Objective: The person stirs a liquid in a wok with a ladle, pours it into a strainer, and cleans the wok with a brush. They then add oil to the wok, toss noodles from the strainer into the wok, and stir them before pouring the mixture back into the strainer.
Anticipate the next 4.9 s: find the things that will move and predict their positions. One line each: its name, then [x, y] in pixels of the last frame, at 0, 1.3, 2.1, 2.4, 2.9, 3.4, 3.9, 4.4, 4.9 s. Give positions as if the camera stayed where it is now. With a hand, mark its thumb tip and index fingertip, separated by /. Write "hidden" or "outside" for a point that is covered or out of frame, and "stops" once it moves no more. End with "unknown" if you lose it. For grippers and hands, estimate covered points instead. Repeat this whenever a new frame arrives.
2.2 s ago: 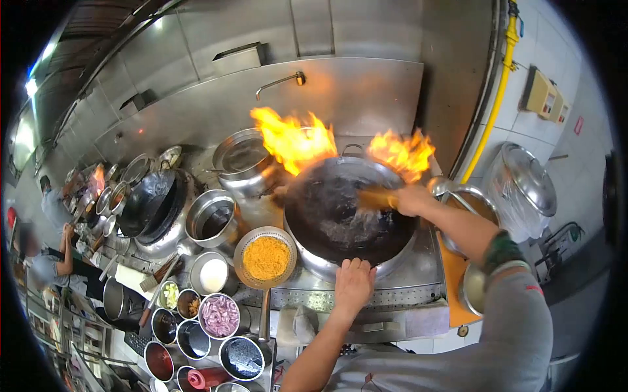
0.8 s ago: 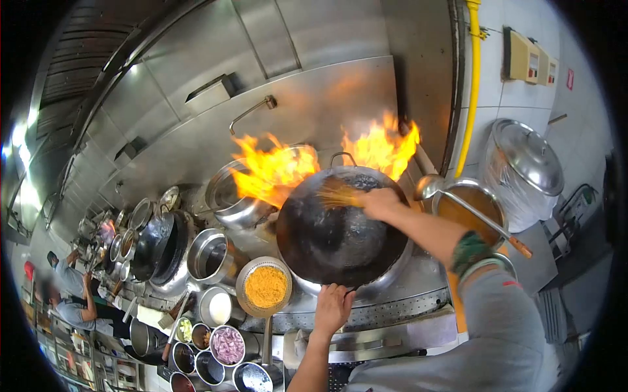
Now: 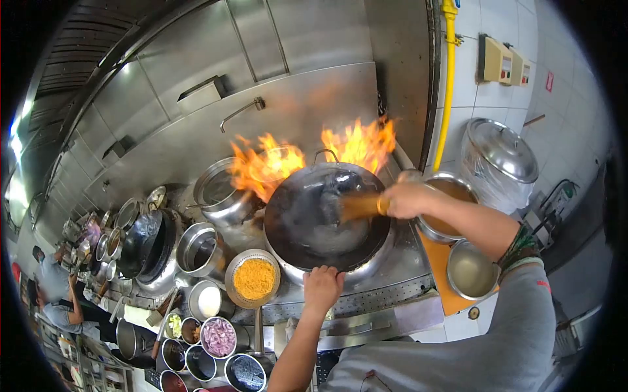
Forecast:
large black wok: [328, 218] [229, 209] [315, 224] [318, 219] [321, 216] stops
bamboo wok brush: [368, 206] [486, 230] [339, 124] [333, 226] [339, 213] [348, 200] [357, 205] [369, 192] [352, 190]
left hand: [344, 275]/[336, 276] [244, 215]/[242, 228] [350, 278]/[340, 279] [348, 274]/[340, 274] [350, 275]/[343, 274] [352, 283]/[342, 270] stops
right hand: [397, 205]/[395, 203] [512, 272]/[515, 247] [352, 153]/[359, 136] [354, 224]/[352, 216] [354, 219]/[351, 209] [361, 214]/[357, 201] [372, 217]/[364, 208] [379, 202]/[370, 197] [362, 206]/[356, 191]

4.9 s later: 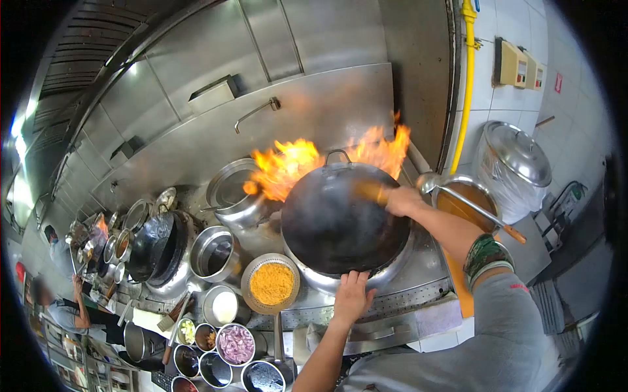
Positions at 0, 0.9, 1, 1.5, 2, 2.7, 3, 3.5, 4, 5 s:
large black wok: [345, 219] [344, 219] [345, 217] [345, 217] [346, 215] [343, 223] [344, 224] [347, 221] [346, 222] [353, 263]
bamboo wok brush: [375, 193] [357, 248] [389, 191] [396, 210] [404, 212] [426, 156] [372, 192] [367, 155] [400, 127] [434, 271]
left hand: [374, 291]/[368, 274] [372, 289]/[368, 272] [372, 289]/[368, 271] [372, 290]/[367, 274] [373, 288]/[368, 272] [382, 290]/[376, 276] [384, 289]/[378, 275] [383, 285]/[377, 272] [382, 285]/[374, 273] [399, 327]/[394, 322]
right hand: [384, 210]/[379, 195] [388, 243]/[376, 236] [403, 212]/[392, 203] [413, 219]/[400, 209] [424, 224]/[414, 217] [442, 182]/[441, 160] [381, 214]/[381, 197] [386, 191]/[381, 174] [418, 154]/[416, 141] [441, 305]/[448, 291]

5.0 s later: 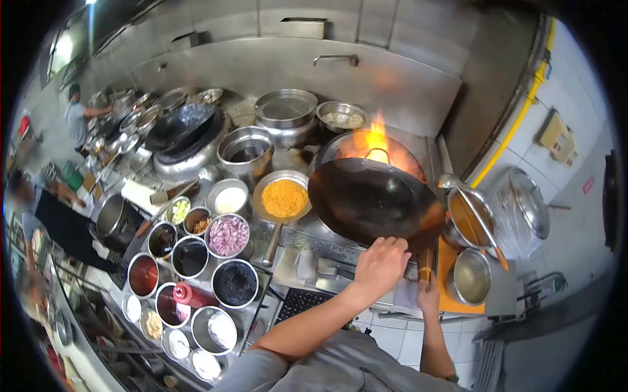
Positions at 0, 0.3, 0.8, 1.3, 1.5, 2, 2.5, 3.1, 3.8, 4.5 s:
large black wok: [375, 202] [373, 177] stops
metal strainer with yellow noodles: [284, 197] [284, 197] [284, 197] [285, 202] [289, 202] [282, 188] [282, 186] [276, 183] [298, 215] [282, 201]
left hand: [407, 256]/[404, 250] [389, 239]/[386, 234] [343, 225]/[339, 208] [297, 238]/[298, 241] [306, 257]/[303, 260] [305, 274]/[301, 274] [311, 296]/[304, 291] [312, 290]/[306, 289] [314, 290]/[315, 289] [284, 244]/[287, 248]
right hand: [422, 285]/[432, 276] [418, 282]/[426, 271] [424, 281]/[425, 266] [408, 273]/[404, 258] [405, 277]/[402, 260] [393, 292]/[392, 277] [387, 298]/[385, 283] [385, 296]/[382, 284] [390, 282]/[386, 273] [413, 276]/[409, 265]

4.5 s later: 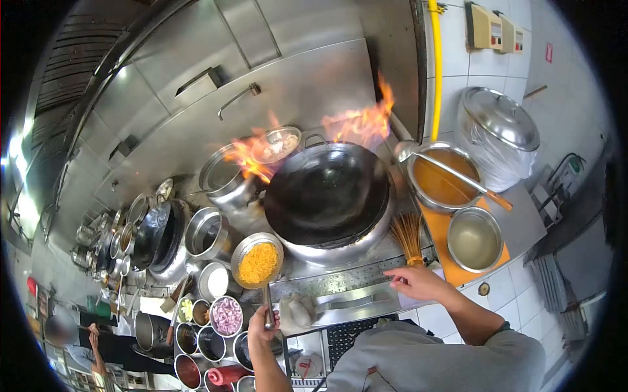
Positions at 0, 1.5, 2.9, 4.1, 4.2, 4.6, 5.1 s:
large black wok: [327, 192] [327, 192] [327, 192] [327, 192] [327, 192] [324, 192] [321, 180]
left hand: [270, 304]/[275, 306] [334, 353]/[319, 347] outside outside outside outside/[323, 389] outside/[325, 390]
right hand: [394, 287]/[388, 275] [368, 332]/[355, 318] [375, 309]/[375, 311] [367, 317]/[367, 320] [362, 332]/[370, 329] [332, 252]/[330, 244] [334, 249]/[334, 242]

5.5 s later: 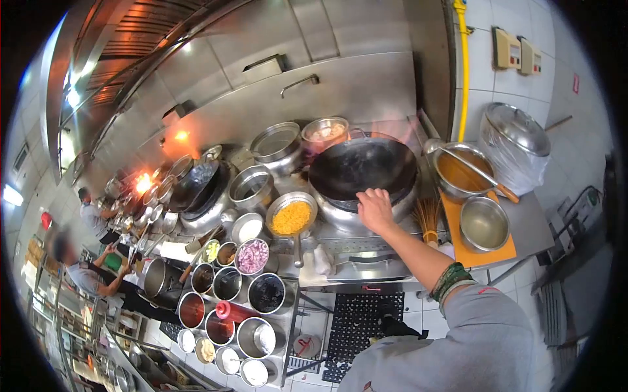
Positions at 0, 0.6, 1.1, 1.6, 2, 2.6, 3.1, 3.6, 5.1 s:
bamboo wok brush: [429, 223] [429, 223] [428, 226] [412, 125] [348, 180] [407, 163] [420, 224] [423, 232] [423, 232]
steel ladle with wooden handle: [472, 169] [472, 169] [472, 169] [472, 169] [472, 169] [472, 169] [472, 169] [468, 165] [434, 150]
left hand: [322, 359]/[324, 356] [327, 365]/[330, 363] [359, 312]/[357, 315] [360, 275]/[356, 270] [317, 310]/[313, 308] [292, 282]/[288, 275] [308, 264]/[302, 255] [300, 272]/[293, 258] [300, 262]/[296, 255]
right hand: [362, 206]/[360, 195] [462, 175]/[464, 169] [428, 246]/[436, 226] [420, 136]/[416, 132] [365, 182]/[356, 175] [421, 171]/[409, 165] [418, 245]/[429, 232] [496, 187]/[495, 178] [456, 154]/[450, 156]

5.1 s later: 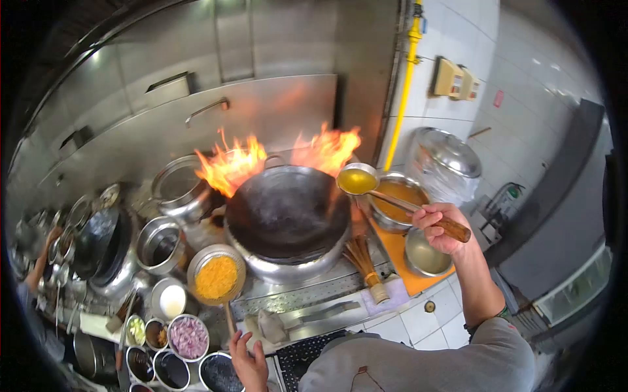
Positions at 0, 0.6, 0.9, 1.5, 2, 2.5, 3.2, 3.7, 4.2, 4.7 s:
steel ladle with wooden handle: [402, 203] [358, 203] [365, 199] [398, 190] [324, 222] [328, 220] [394, 202] [394, 203] [399, 212] [399, 212]
left hand: [257, 345]/[249, 338] [282, 347]/[274, 339] [307, 331]/[298, 324] [329, 346]/[318, 341] outside outside [338, 340]/[324, 328] [339, 335]/[327, 328] [328, 324]/[329, 322] [328, 325]/[328, 324]
right hand: [428, 206]/[422, 210] [380, 234]/[370, 221] [405, 238]/[395, 216] [427, 228]/[421, 210] [342, 241]/[338, 239] [352, 247]/[346, 238] [425, 233]/[416, 215] [425, 227]/[423, 211] [354, 281]/[343, 271] [309, 259]/[311, 253]

